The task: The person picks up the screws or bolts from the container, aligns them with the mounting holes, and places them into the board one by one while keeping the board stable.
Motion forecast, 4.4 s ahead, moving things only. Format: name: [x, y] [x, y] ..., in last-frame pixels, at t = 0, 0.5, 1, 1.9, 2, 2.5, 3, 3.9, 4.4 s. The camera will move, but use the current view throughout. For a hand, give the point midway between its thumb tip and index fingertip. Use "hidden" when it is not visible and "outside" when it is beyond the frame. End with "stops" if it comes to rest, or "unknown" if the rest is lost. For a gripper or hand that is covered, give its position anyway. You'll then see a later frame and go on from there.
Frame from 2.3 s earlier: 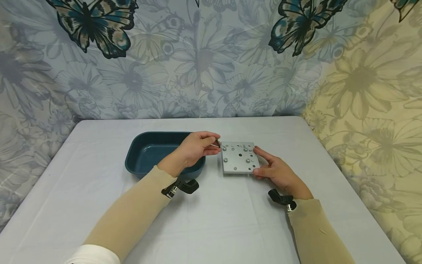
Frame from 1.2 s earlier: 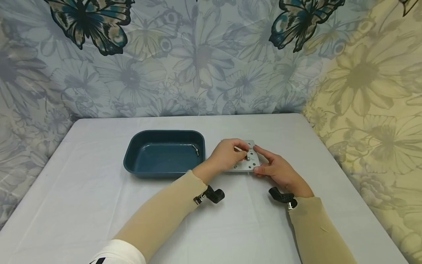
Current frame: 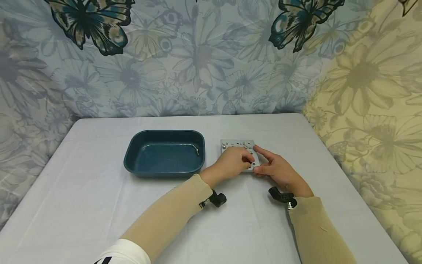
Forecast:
left hand: [258, 163] [259, 163] [215, 123] [202, 148] [202, 148] [196, 146] [197, 148] [197, 148] [195, 143]

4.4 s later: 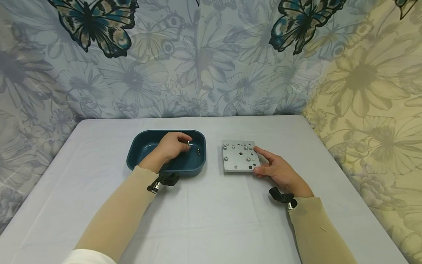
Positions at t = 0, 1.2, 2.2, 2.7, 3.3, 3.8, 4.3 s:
small silver screw: [189, 143] [225, 137] [238, 142] stops
left hand: [196, 144] [232, 136] [245, 138] [246, 141] [217, 116] [204, 145] [205, 154]

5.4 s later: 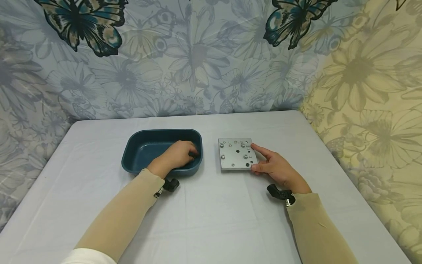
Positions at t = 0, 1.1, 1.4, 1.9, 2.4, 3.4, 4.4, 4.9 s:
silver screw: hidden [191, 145] [190, 144] [194, 140] [196, 137] [235, 142] [239, 147] [239, 149]
left hand: [201, 157] [199, 144] [199, 143] [202, 141] [204, 138] [242, 143] [246, 146] [246, 148]

